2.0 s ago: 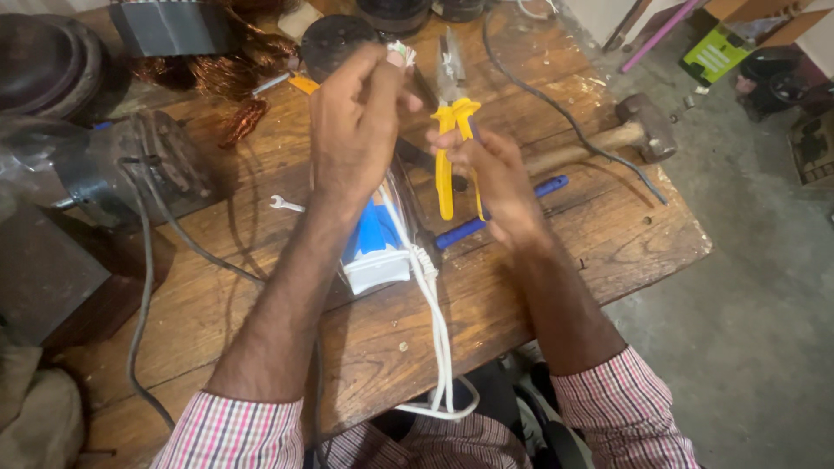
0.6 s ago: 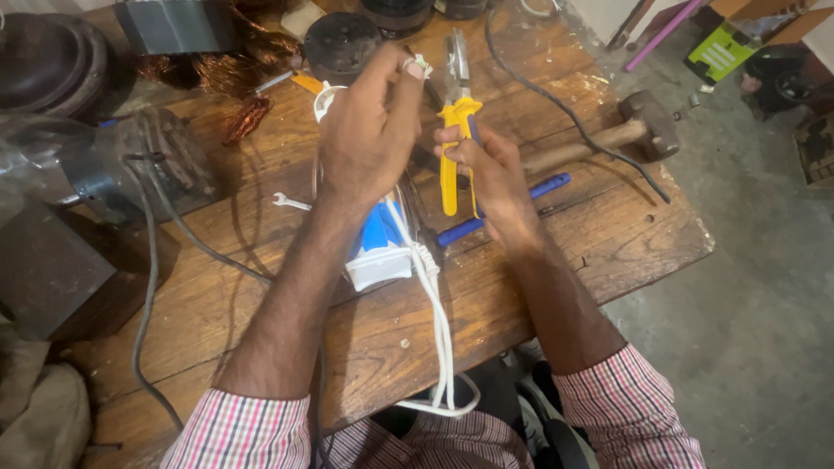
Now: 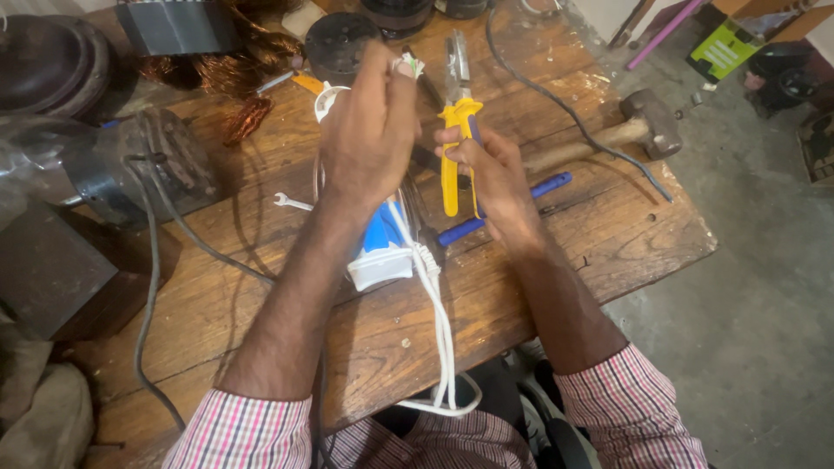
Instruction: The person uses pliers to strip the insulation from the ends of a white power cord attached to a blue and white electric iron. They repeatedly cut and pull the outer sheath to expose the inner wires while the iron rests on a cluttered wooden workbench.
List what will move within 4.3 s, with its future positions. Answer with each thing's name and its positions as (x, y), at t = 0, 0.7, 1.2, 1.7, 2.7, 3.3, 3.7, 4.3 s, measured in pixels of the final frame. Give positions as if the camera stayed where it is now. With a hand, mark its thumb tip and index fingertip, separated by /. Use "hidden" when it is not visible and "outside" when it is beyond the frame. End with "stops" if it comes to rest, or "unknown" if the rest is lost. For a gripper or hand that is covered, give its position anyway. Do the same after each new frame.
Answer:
yellow-handled pliers: (460, 112) (460, 112) (470, 92) (462, 58) (458, 72) (454, 78) (445, 77) (465, 91)
white power cord: (424, 276) (422, 275) (422, 269) (416, 260) (412, 254) (415, 251) (413, 253) (419, 261)
left hand: (402, 69)/(403, 73) (427, 77)/(420, 74) (437, 93)/(428, 95) (397, 112)/(405, 92) (429, 98)/(422, 75) (397, 73)/(404, 64) (399, 79)/(419, 73) (422, 97)/(440, 78)
right hand: (454, 145)/(442, 134) (452, 147)/(439, 134) (442, 129)/(442, 114) (447, 78)/(435, 75) (439, 100)/(429, 104) (451, 119)/(456, 78) (452, 114)/(448, 70) (450, 114)/(477, 88)

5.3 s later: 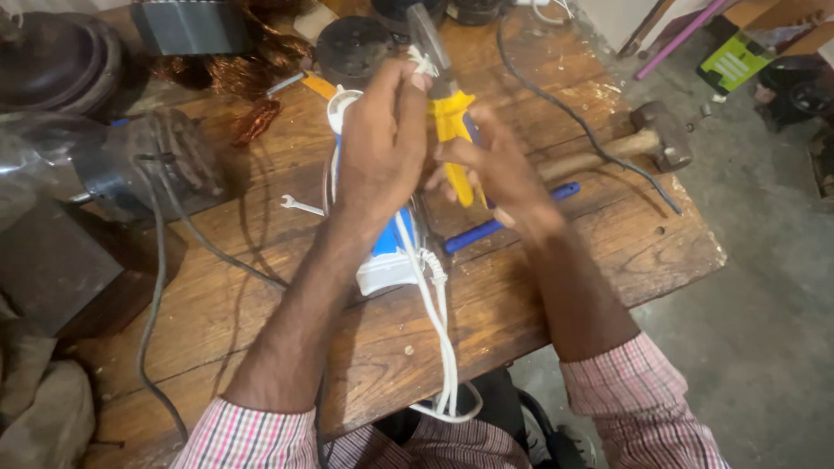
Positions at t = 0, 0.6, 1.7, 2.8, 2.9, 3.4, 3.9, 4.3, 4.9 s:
yellow-handled pliers: (451, 108) (472, 95) (455, 104) stops
white power cord: (418, 271) (422, 281) (466, 264) (480, 221) (479, 225) stops
left hand: (421, 78)/(427, 85) (454, 95)/(456, 80) outside outside outside outside outside outside outside
right hand: (448, 147)/(451, 130) (455, 133)/(440, 128) (443, 148)/(460, 138) (455, 145)/(459, 138) (446, 142)/(453, 135) (444, 148)/(450, 135) (447, 152)/(461, 137) (446, 151)/(464, 146) (446, 153)/(461, 134)

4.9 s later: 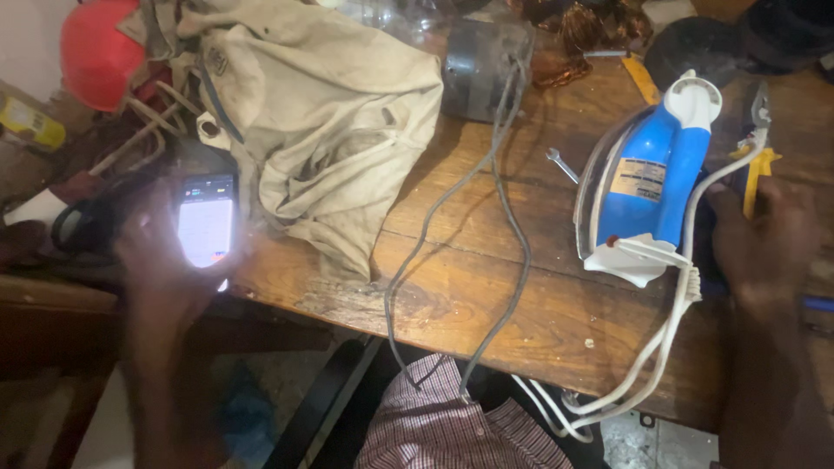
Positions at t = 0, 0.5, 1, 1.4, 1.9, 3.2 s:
white power cord: (683, 280) (681, 281) (686, 280) (688, 277) (686, 278) (672, 303)
black smartphone: (207, 224) (209, 208) (207, 190) (207, 197) (187, 198) hidden
left hand: (247, 256)/(199, 197) (244, 235)/(195, 185) (239, 211)/(195, 170) (236, 211)/(192, 178) (292, 179)/(249, 162) (223, 259)/(196, 252)

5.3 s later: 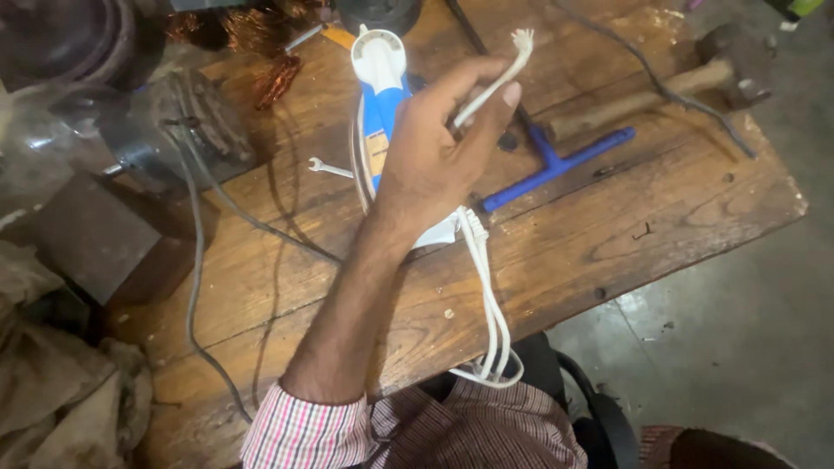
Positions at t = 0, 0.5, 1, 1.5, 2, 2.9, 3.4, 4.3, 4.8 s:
yellow-handled pliers: hidden hidden hidden (550, 161) (546, 175) (551, 209) (580, 221) (555, 131) (548, 127)
white power cord: (474, 254) (477, 254) (475, 253) (476, 250) (479, 254) (511, 245) (537, 242) (535, 255) (534, 260)
left hand: (517, 94)/(516, 58) (515, 92)/(515, 66) (511, 83)/(514, 56) (497, 94)/(496, 71) (497, 95)/(496, 71) (510, 70)/(527, 56) (537, 90)/(566, 70) (543, 103)/(532, 88) (543, 102)/(537, 89)

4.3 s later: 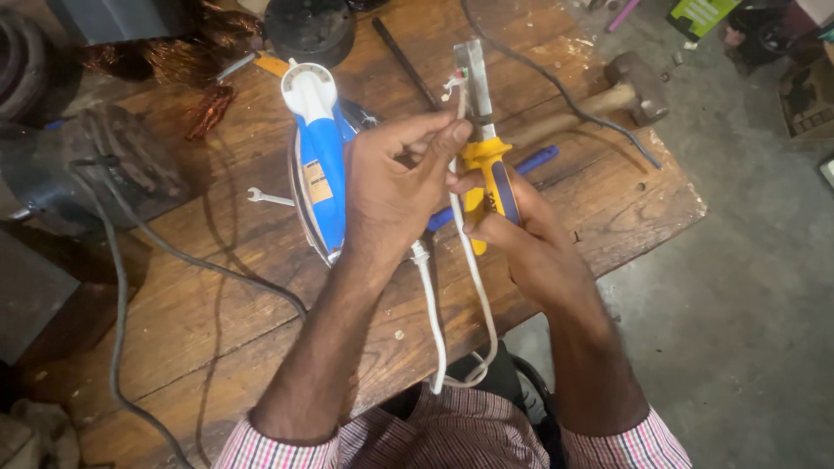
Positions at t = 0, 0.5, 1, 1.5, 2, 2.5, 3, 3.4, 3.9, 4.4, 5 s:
yellow-handled pliers: (485, 154) (478, 150) (485, 166) (520, 158) (518, 167) (570, 117) (521, 119) (488, 198) (495, 207) (507, 217) (515, 238)
white power cord: (474, 271) (473, 277) (491, 313) (469, 284) (451, 281) (450, 277) (447, 275) (450, 280) (452, 281) (458, 291) (466, 276)
left hand: (468, 130)/(459, 115) (467, 129)/(462, 117) (462, 137)/(462, 136) (460, 146)/(465, 148) (442, 140)/(465, 162) (435, 126)/(454, 141) (445, 127)/(456, 125) (464, 159)/(431, 100) (449, 133)/(430, 93) (481, 173)/(489, 170) (453, 94)/(460, 101)
right hand: (482, 223)/(461, 187) (453, 213)/(474, 178) (465, 212)/(457, 173) (525, 220)/(529, 183) (523, 224)/(494, 192) (524, 178)/(531, 159) (505, 200)/(485, 177) (517, 264)/(476, 247) (529, 272)/(487, 257) (545, 281)/(502, 268) (560, 303)/(509, 279)

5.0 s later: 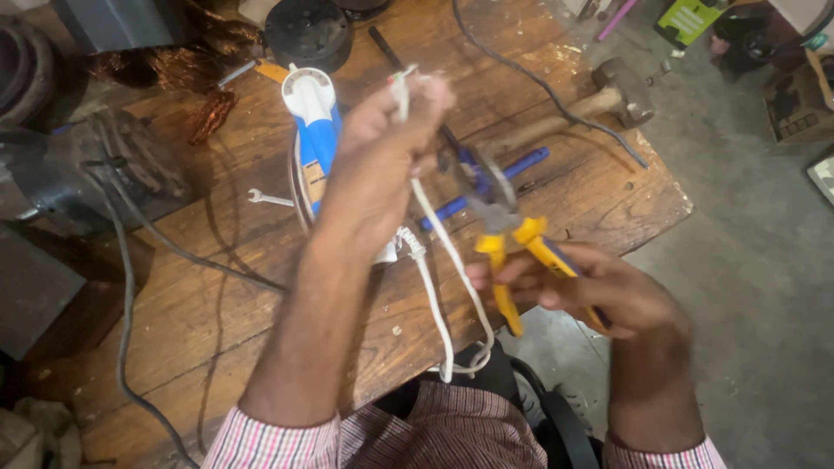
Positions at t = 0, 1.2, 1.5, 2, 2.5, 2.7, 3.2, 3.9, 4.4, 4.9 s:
yellow-handled pliers: (508, 234) (532, 110) (511, 124) (533, 109) (539, 101) (598, 79) (633, 120) (548, 119) (545, 104) (527, 160)
white power cord: (461, 271) (497, 296) (498, 293) (503, 294) (503, 293) (516, 281) (542, 305) (520, 314) (514, 298) (476, 286)
left hand: (446, 96)/(453, 103) (465, 166)/(487, 162) (467, 169)/(480, 164) (473, 187)/(468, 197) (474, 177)/(476, 180) (506, 215)/(512, 204) (557, 218)/(555, 174) (500, 175)/(505, 162) (487, 194)/(493, 167) (454, 154)/(472, 137)
right hand: (552, 296)/(503, 274) (488, 163)/(494, 147) (484, 177)/(489, 152) (500, 156)/(493, 147) (502, 146)/(500, 140) (551, 110)/(544, 110) (604, 174)/(590, 165) (515, 173)/(523, 173) (519, 154)/(523, 148) (526, 200)/(528, 163)

